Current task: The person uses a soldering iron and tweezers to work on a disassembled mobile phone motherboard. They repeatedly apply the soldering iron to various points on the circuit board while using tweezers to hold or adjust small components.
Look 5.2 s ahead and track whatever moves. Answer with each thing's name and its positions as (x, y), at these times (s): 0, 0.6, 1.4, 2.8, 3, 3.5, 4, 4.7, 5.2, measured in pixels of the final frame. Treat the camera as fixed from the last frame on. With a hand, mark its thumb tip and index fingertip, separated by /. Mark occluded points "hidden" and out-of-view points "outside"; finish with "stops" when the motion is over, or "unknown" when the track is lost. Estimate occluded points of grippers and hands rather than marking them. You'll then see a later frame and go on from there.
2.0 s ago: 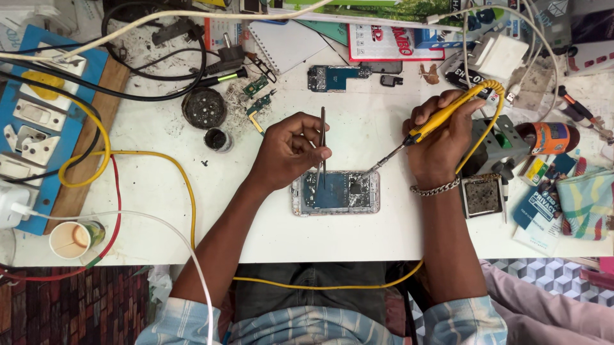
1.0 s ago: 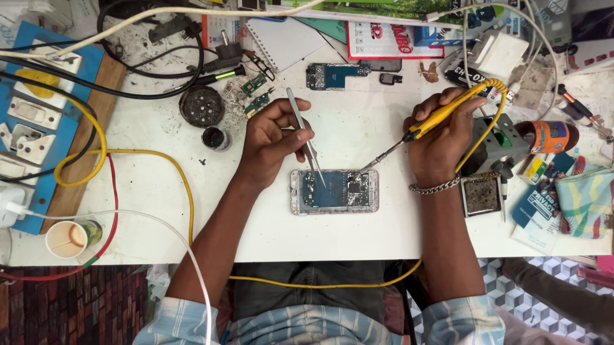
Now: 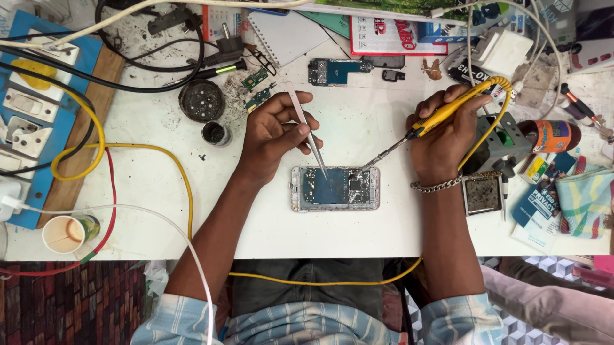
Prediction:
left hand: (307, 129)/(309, 98) (300, 123)/(303, 94) (304, 126)/(306, 95) (314, 132)/(316, 106) (314, 132)/(316, 106) (314, 132)/(314, 106) (305, 122)/(300, 107) (310, 123)/(306, 98) (317, 127)/(312, 102)

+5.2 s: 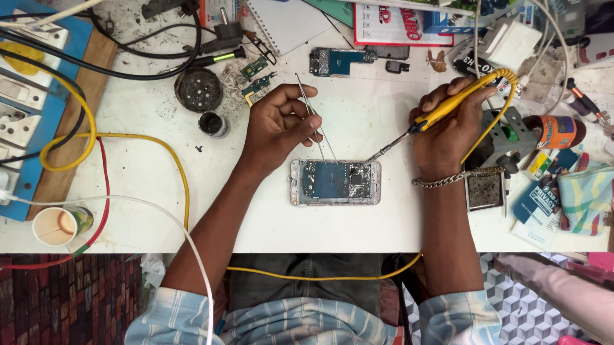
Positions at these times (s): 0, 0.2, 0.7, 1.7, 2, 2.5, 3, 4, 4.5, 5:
metal tweezers: (314, 118) (316, 120) (318, 120) (310, 117) (312, 119) (312, 120) (291, 107) (303, 119) stops
left hand: (319, 119)/(315, 93) (320, 121)/(315, 95) (323, 124)/(320, 99) (310, 117)/(311, 90) (313, 119)/(313, 91) (313, 122)/(313, 93) (287, 102)/(286, 63) (299, 123)/(299, 69) (303, 122)/(305, 75) (304, 123)/(297, 64)

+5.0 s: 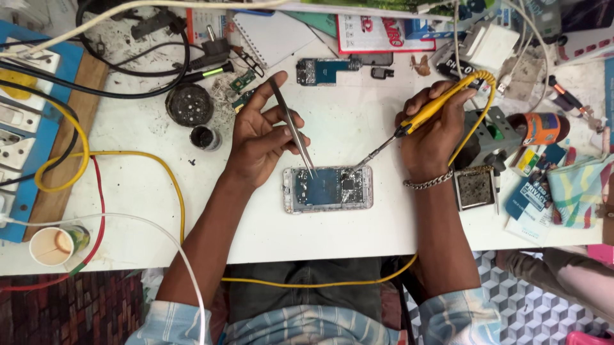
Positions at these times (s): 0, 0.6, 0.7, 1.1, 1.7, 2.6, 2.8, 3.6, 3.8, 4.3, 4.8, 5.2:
metal tweezers: (292, 127) (288, 130) (287, 130) (285, 138) (287, 123) (303, 146) (306, 145) (307, 144) (310, 146) (316, 152) stops
left hand: (292, 132)/(283, 76) (284, 126)/(271, 71) (281, 125)/(271, 73) (275, 131)/(273, 77) (282, 118)/(267, 67) (299, 140)/(300, 89) (301, 140)/(301, 91) (302, 139)/(303, 92) (304, 141)/(305, 94) (312, 147)/(324, 116) (311, 148)/(320, 110) (311, 149)/(320, 105)

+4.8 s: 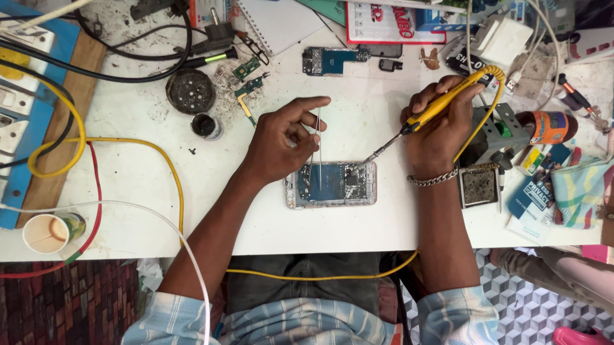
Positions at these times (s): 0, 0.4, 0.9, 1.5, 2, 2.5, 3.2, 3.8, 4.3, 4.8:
metal tweezers: (319, 147) (318, 147) (319, 147) (318, 146) (318, 147) (318, 147) (318, 148) (317, 149) (318, 148) (318, 134)
left hand: (314, 140)/(325, 101) (315, 141)/(325, 96) (316, 141)/(325, 93) (315, 141)/(324, 94) (315, 141)/(324, 94) (314, 142)/(323, 96) (314, 141)/(328, 101) (314, 140)/(326, 102) (313, 140)/(326, 101) (313, 127)/(305, 77)

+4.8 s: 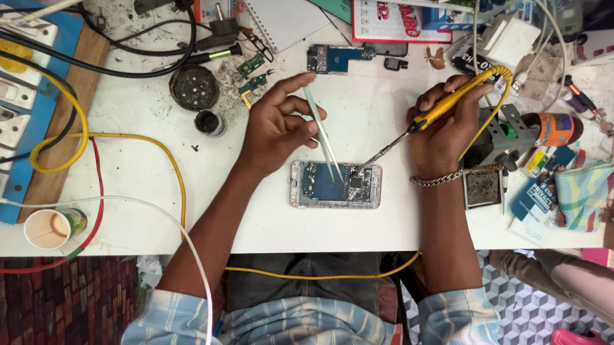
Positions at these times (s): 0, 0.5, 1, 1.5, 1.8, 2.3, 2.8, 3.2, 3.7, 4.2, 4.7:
yellow soldering iron: (436, 110) (434, 110) (433, 106) (437, 107) (431, 110) (430, 110) (437, 105) (441, 103) (445, 107) stops
metal tweezers: (322, 132) (280, 119) (288, 122) (285, 114) (298, 122) (296, 116) (296, 124) (318, 142) (292, 138) hidden hidden
opened phone with exposed motherboard: (336, 185) (336, 185) (336, 185) (336, 185) (336, 185) (336, 185) (336, 185) (336, 185) (336, 185) (342, 176) (337, 146)
left hand: (318, 125)/(311, 75) (268, 104)/(273, 69) (268, 103)/(272, 79) (261, 102)/(260, 80) (274, 110)/(269, 84) (283, 109)/(270, 76) (287, 104)/(287, 97) (323, 133)/(321, 124) (302, 130)/(309, 130) (333, 185)/(339, 142) (325, 164)/(329, 124)
right hand: (495, 87)/(451, 90) (491, 85)/(447, 90) (491, 81)/(446, 86) (493, 84)/(447, 88) (486, 85)/(443, 87) (482, 87)/(438, 92) (490, 83)/(446, 86) (496, 82)/(452, 84) (503, 79)/(457, 83) (508, 76)/(461, 81) (512, 76)/(464, 80)

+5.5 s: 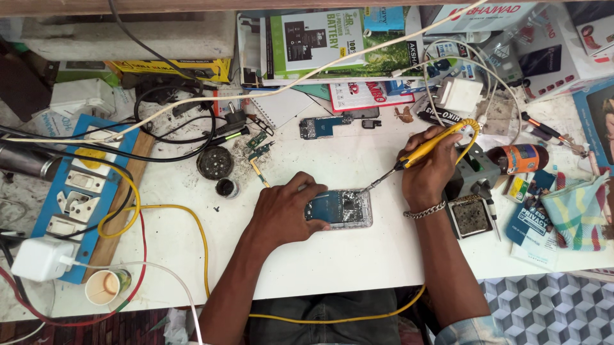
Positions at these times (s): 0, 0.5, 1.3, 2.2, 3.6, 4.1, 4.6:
metal tweezers: hidden hidden hidden (263, 172) (276, 169) (283, 166) (280, 171)
left hand: (327, 232)/(321, 193) (328, 231)/(329, 188) (291, 184)/(307, 173) (277, 191)/(261, 148) (269, 173)/(271, 151) (284, 173)/(273, 140) (274, 178)/(270, 137)
right hand: (464, 134)/(429, 136) (467, 136)/(436, 135) (480, 136)/(445, 133) (477, 138)/(443, 135) (475, 135)/(440, 134) stops

